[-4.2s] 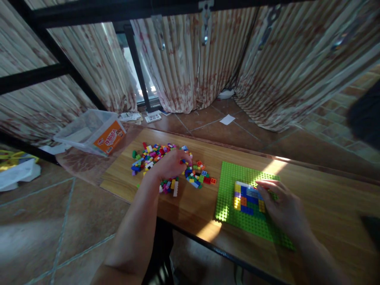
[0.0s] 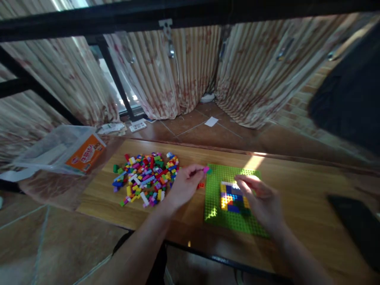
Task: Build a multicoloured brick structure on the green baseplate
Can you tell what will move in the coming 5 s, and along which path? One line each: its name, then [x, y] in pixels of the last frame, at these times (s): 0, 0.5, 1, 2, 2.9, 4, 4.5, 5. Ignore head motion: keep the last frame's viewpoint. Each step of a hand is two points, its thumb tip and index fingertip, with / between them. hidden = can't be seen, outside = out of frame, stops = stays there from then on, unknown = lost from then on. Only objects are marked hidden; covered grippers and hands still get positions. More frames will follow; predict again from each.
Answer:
small pink-purple brick: [206, 169] [229, 187] [213, 174] [219, 180] [221, 182] [224, 196] stops
small teal brick: [210, 171] [234, 190] [254, 181] [239, 185] stops
left hand: [204, 170]/[208, 173] [237, 189]/[235, 191] [218, 175]/[217, 183] [222, 180]/[222, 186] [222, 184]/[226, 184] [175, 181]/[180, 180] [183, 175]/[192, 172] [186, 176]/[191, 176]
right hand: [239, 184]/[236, 180] [234, 192]/[230, 188] [256, 182]/[250, 182] [241, 185]/[237, 186] [247, 179]/[244, 177] [239, 187]/[238, 185] stops

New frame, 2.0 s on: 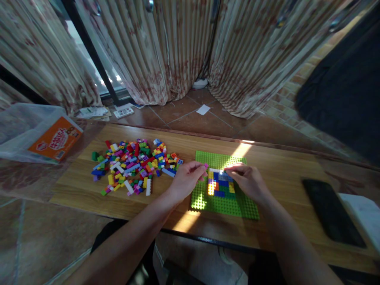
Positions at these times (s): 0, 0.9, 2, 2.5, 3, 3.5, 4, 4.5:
small pink-purple brick: [206, 167] [209, 169] [210, 182] [210, 182] [210, 182] [210, 182] [210, 182] hidden
left hand: [209, 167]/[208, 172] [209, 171]/[213, 171] [161, 169]/[167, 167] [170, 163]/[180, 159] [173, 164]/[178, 164] [187, 166]/[190, 164] [188, 165]/[189, 166] [213, 170]/[211, 172]
right hand: [227, 171]/[223, 173] [233, 165]/[231, 164] [225, 173]/[224, 172] [225, 174]/[224, 172] [224, 173]/[223, 172] [235, 168]/[232, 168] [254, 162]/[250, 162] [223, 174]/[221, 169]

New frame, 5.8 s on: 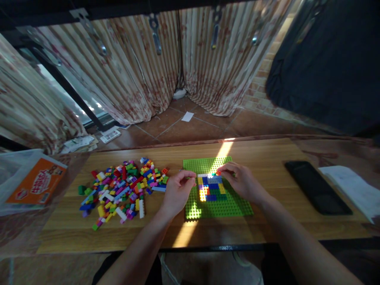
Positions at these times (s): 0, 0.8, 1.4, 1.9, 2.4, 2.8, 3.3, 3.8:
small yellow brick: [195, 177] [197, 181] [198, 181] [199, 181] [200, 182] stops
left hand: [195, 179]/[197, 178] [197, 183]/[200, 180] [197, 185]/[200, 181] [197, 184]/[201, 181] [197, 186]/[201, 182] [199, 186]/[202, 182] [199, 188]/[202, 183] [204, 205]/[205, 184]

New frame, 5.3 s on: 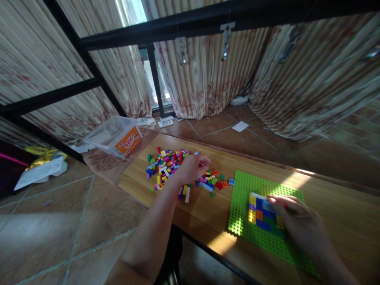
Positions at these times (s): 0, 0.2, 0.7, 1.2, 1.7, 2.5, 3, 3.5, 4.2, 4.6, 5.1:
green baseplate with brick structure: [266, 215] [268, 216] [315, 234] [340, 252] [329, 244] stops
small dark blue brick: hidden hidden hidden hidden hidden hidden hidden [297, 243] [308, 257] [307, 243] [288, 241]
long pale blue brick: hidden hidden hidden hidden hidden [209, 188] [210, 185] [292, 247] [311, 265] [291, 250] [296, 261]
left hand: [207, 168]/[212, 168] [189, 165]/[193, 163] [194, 167]/[194, 167] [190, 169]/[193, 165] [184, 182]/[186, 176] [207, 190]/[208, 186] [206, 188]/[206, 186] [285, 248]/[287, 246] [308, 262]/[304, 254] [285, 247]/[282, 229] [294, 259]/[286, 245]
right hand: [271, 202]/[269, 203] [268, 204]/[266, 201] [317, 222]/[308, 217] [339, 235]/[322, 226] [323, 230]/[309, 219] [319, 227]/[307, 217] [321, 227]/[309, 217] [344, 246]/[319, 227] [329, 267]/[304, 258] [316, 253]/[297, 241] [291, 246]/[279, 243]

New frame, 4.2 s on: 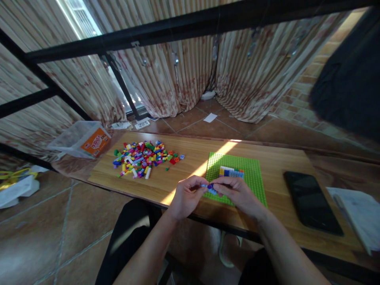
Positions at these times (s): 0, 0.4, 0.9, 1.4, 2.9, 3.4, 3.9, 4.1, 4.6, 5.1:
small dark blue brick: [210, 187] [211, 180] [203, 183] [198, 181] [225, 169] stops
long pale blue brick: [211, 191] [208, 188] [206, 192] [191, 194] hidden hidden hidden hidden hidden hidden
long white brick: [148, 173] [148, 173] [148, 173] [148, 173] [148, 173] [148, 173] [148, 173] [148, 173] [148, 174] [214, 171]
left hand: [209, 189]/[209, 187] [204, 187]/[204, 178] [203, 191]/[202, 185] [198, 181]/[198, 186] [178, 170]/[179, 168] [179, 171]/[179, 168] [176, 170]/[177, 169] [162, 175]/[164, 173] [147, 177]/[146, 181] [209, 175]/[210, 182]
right hand: [213, 186]/[209, 188] [212, 182]/[208, 181] [202, 184]/[199, 185] [198, 183]/[193, 182] [228, 170]/[227, 168] [227, 167]/[226, 167] [227, 167]/[226, 169] [227, 168]/[227, 170] [229, 168]/[228, 170] [234, 164]/[232, 166]

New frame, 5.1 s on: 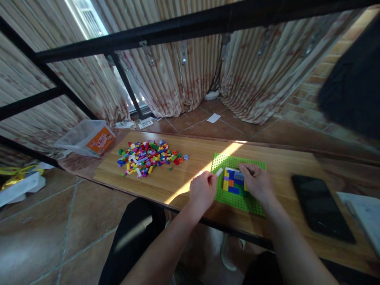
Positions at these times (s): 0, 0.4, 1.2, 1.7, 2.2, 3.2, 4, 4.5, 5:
green baseplate with brick structure: [237, 182] [237, 182] [237, 182] [237, 182] [237, 182] [237, 182] [237, 182] [235, 187] [234, 194]
long white brick: [219, 172] [226, 172] [227, 173] [228, 171] [228, 171] [228, 173] [228, 173] [228, 173] hidden
left hand: [215, 176]/[215, 183] [222, 177]/[220, 181] [228, 177]/[227, 181] [229, 172]/[226, 174] [201, 157]/[221, 160] [223, 176]/[226, 168] [230, 178]/[233, 172] [224, 181]/[229, 174] [227, 180]/[234, 170]
right hand: [240, 166]/[237, 168] [240, 166]/[236, 169] [235, 172]/[223, 169] [237, 171]/[227, 166] [219, 180]/[216, 176] [231, 174]/[228, 174] [232, 174]/[232, 170] [260, 168]/[258, 167] [243, 172]/[239, 173]

